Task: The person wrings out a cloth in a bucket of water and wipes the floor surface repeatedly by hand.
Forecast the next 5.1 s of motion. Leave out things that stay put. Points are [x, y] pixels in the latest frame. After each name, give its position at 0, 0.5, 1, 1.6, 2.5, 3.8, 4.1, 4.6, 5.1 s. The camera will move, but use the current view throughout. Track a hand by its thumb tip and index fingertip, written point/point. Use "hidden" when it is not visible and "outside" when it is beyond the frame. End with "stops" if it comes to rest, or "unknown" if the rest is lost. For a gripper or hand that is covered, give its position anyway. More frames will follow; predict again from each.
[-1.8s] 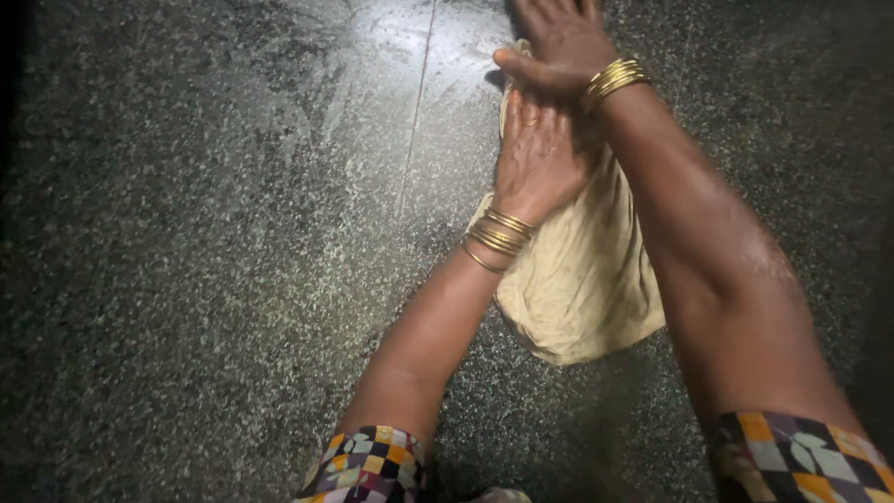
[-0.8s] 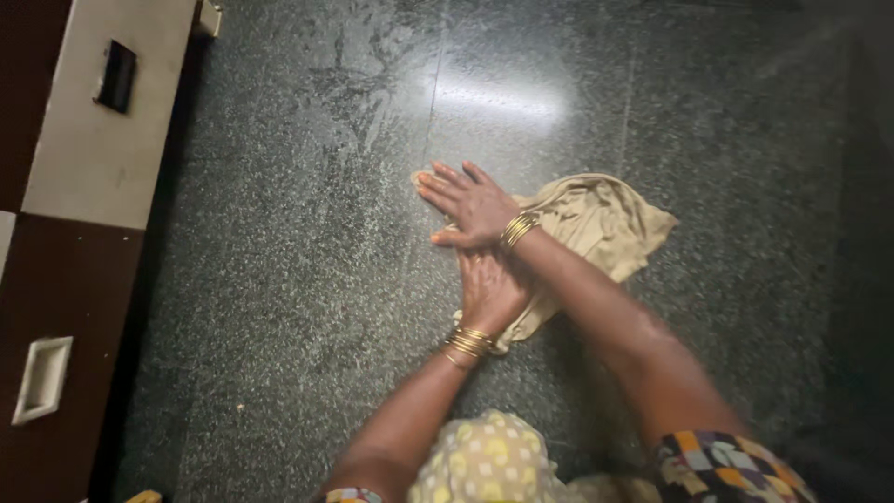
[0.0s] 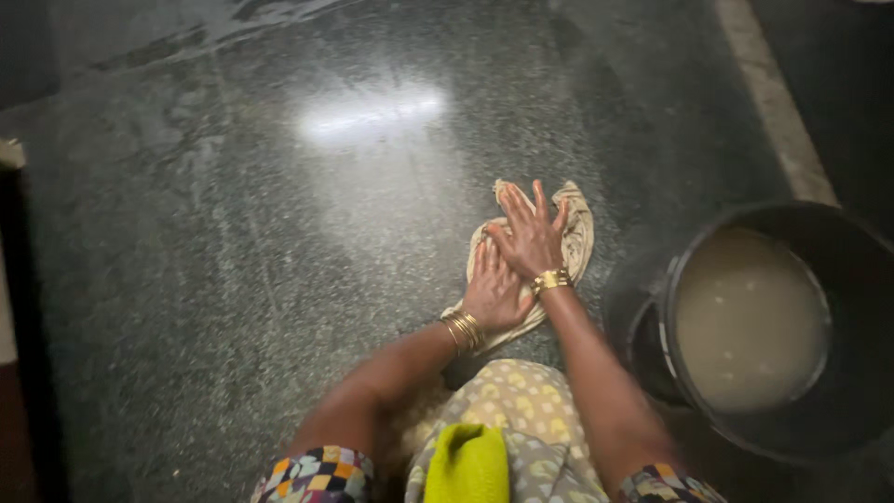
beige cloth: [531, 258] [573, 259] [587, 259] [593, 249] [636, 250] [604, 143] [608, 153] [586, 175] [602, 192]
black bucket: [761, 333] [761, 333] [761, 333] [790, 340] [857, 396] [811, 362] [811, 362] [811, 362] hidden
left hand: [531, 294]/[523, 244] [589, 286]/[569, 234] [615, 266]/[593, 211] [633, 239]/[605, 193] [665, 269]/[670, 221] [612, 104]/[610, 66] [607, 133]/[595, 95] [572, 150]/[552, 105] [575, 142]/[567, 100]
right hand: [489, 227]/[503, 191] [546, 205]/[559, 177] [605, 209]/[653, 190] [645, 216]/[713, 223] [663, 259]/[752, 256] [602, 89]/[622, 73] [593, 118]/[611, 96] [550, 134]/[564, 110] [568, 129]/[571, 113]

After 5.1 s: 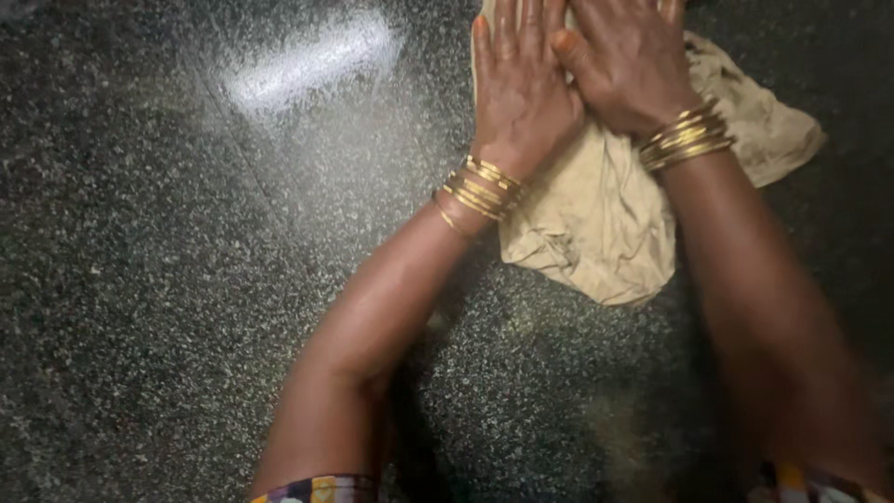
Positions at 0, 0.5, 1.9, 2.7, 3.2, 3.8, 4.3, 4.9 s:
beige cloth: [615, 147] [606, 110] outside outside [614, 36] outside [707, 8] [778, 189]
left hand: [569, 65]/outside [587, 33]/outside outside [524, 69]/outside [519, 80]/[485, 10] [519, 76]/[482, 8] [507, 112]/[463, 57] [461, 127]/[414, 74]
right hand: [554, 45]/[559, 13] [535, 28]/outside outside outside [582, 9]/outside outside outside [838, 195]/outside

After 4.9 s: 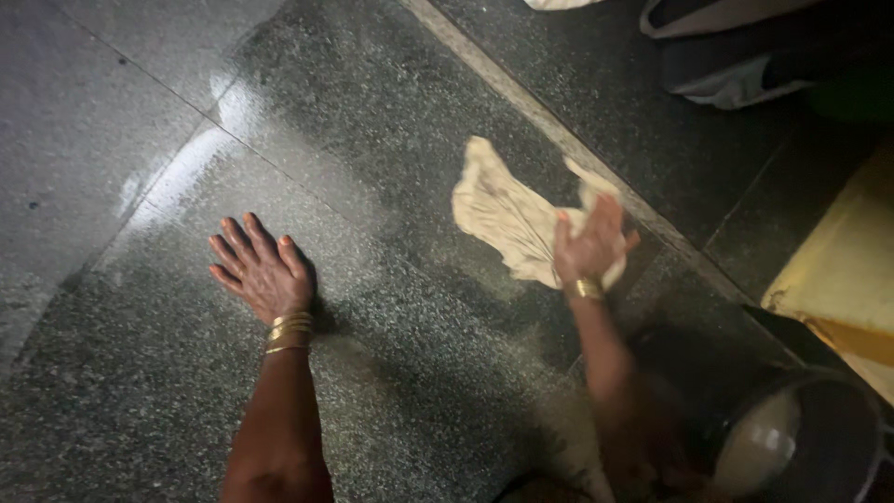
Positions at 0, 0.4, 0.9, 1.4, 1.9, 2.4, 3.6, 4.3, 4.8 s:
beige cloth: [534, 221] [523, 225] [512, 238] [528, 278] [457, 381] [472, 248] [525, 357] [525, 307] [408, 304]
left hand: [284, 237]/[244, 213] [280, 248]/[242, 224] [255, 273]/[214, 255] [370, 362]/[340, 337] [367, 383]/[342, 351] [353, 378]/[332, 347] [348, 372]/[326, 343] [349, 364]/[328, 332] [345, 355]/[323, 326]
right hand: [562, 215]/[604, 198] [527, 208]/[563, 194] [535, 229]/[573, 209] [566, 274]/[611, 268] [423, 378]/[453, 346] [457, 251]/[474, 221] [506, 352]/[529, 330] [518, 302]/[546, 279] [395, 310]/[399, 276]

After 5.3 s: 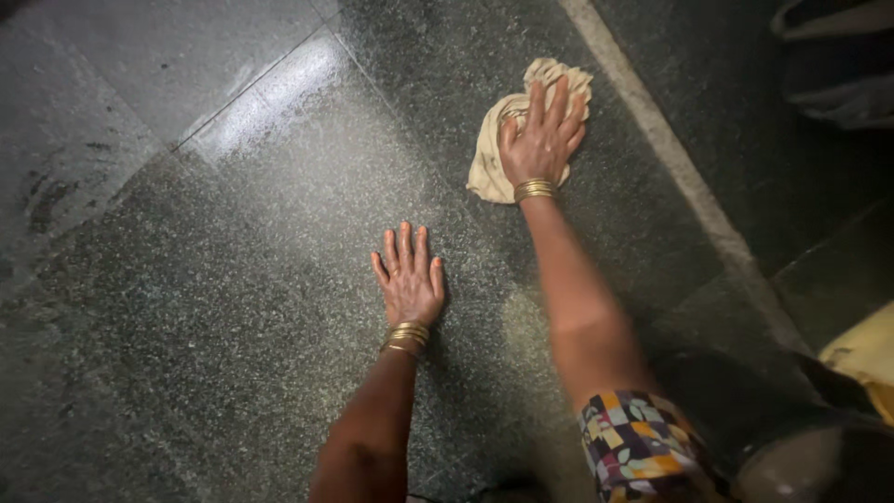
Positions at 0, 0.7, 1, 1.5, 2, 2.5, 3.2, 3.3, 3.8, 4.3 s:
beige cloth: [525, 133] [556, 40] [525, 52] outside outside outside [753, 96] [757, 104] [764, 163] [734, 171]
left hand: [435, 263]/[419, 231] [496, 48]/[475, 3] [496, 52]/[469, 6] [499, 55]/[472, 12] [502, 56]/[475, 12] [491, 66]/[462, 22] [501, 70]/[469, 25] [502, 71]/[469, 27] [511, 70]/[482, 23] [503, 81]/[472, 35]
right hand: [511, 126]/[538, 87] [520, 42]/outside [508, 49]/[504, 14] unknown

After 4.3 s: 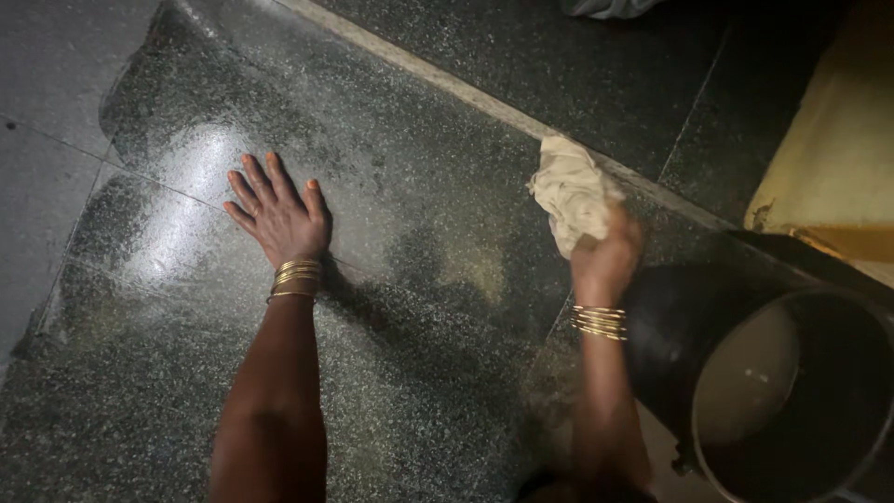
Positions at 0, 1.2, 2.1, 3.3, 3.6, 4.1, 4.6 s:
beige cloth: [576, 196] [560, 204] [411, 428] [335, 276] [304, 232] [249, 373] [351, 301]
left hand: [312, 184]/[269, 153] [312, 264]/[282, 238] [352, 438]/[330, 405] [329, 426]/[315, 390] [332, 430]/[320, 392] [337, 435]/[330, 403] [327, 438]/[315, 402]
right hand: [595, 235]/[610, 197] [550, 214]/[582, 201] [416, 451]/[421, 417] [337, 289]/[331, 271] [297, 243]/[294, 220] [267, 384]/[250, 373] [344, 316]/[338, 291]

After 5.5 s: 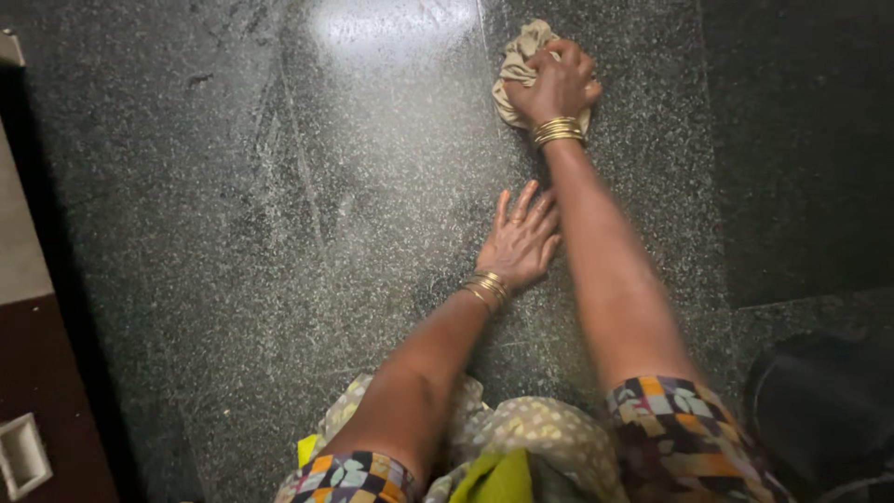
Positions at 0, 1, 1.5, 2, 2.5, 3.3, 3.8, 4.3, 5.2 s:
beige cloth: [538, 78] [530, 86] [528, 84] [547, 124] [644, 141] [587, 224] [714, 244] [570, 254] [560, 243]
left hand: [557, 237]/[558, 202] [550, 240]/[558, 205] [549, 236]/[551, 198] [551, 230]/[553, 190] [550, 236]/[558, 197] [552, 227]/[560, 187] [560, 222]/[570, 182] [557, 211]/[568, 173] [554, 220]/[536, 170]
right hand: [510, 88]/[529, 68] [501, 90]/[523, 65] [501, 97]/[520, 73] [526, 138]/[539, 116] [626, 136]/[655, 124] [565, 223]/[580, 207] [687, 241]/[722, 232] [550, 259]/[564, 240] [596, 277]/[629, 250]

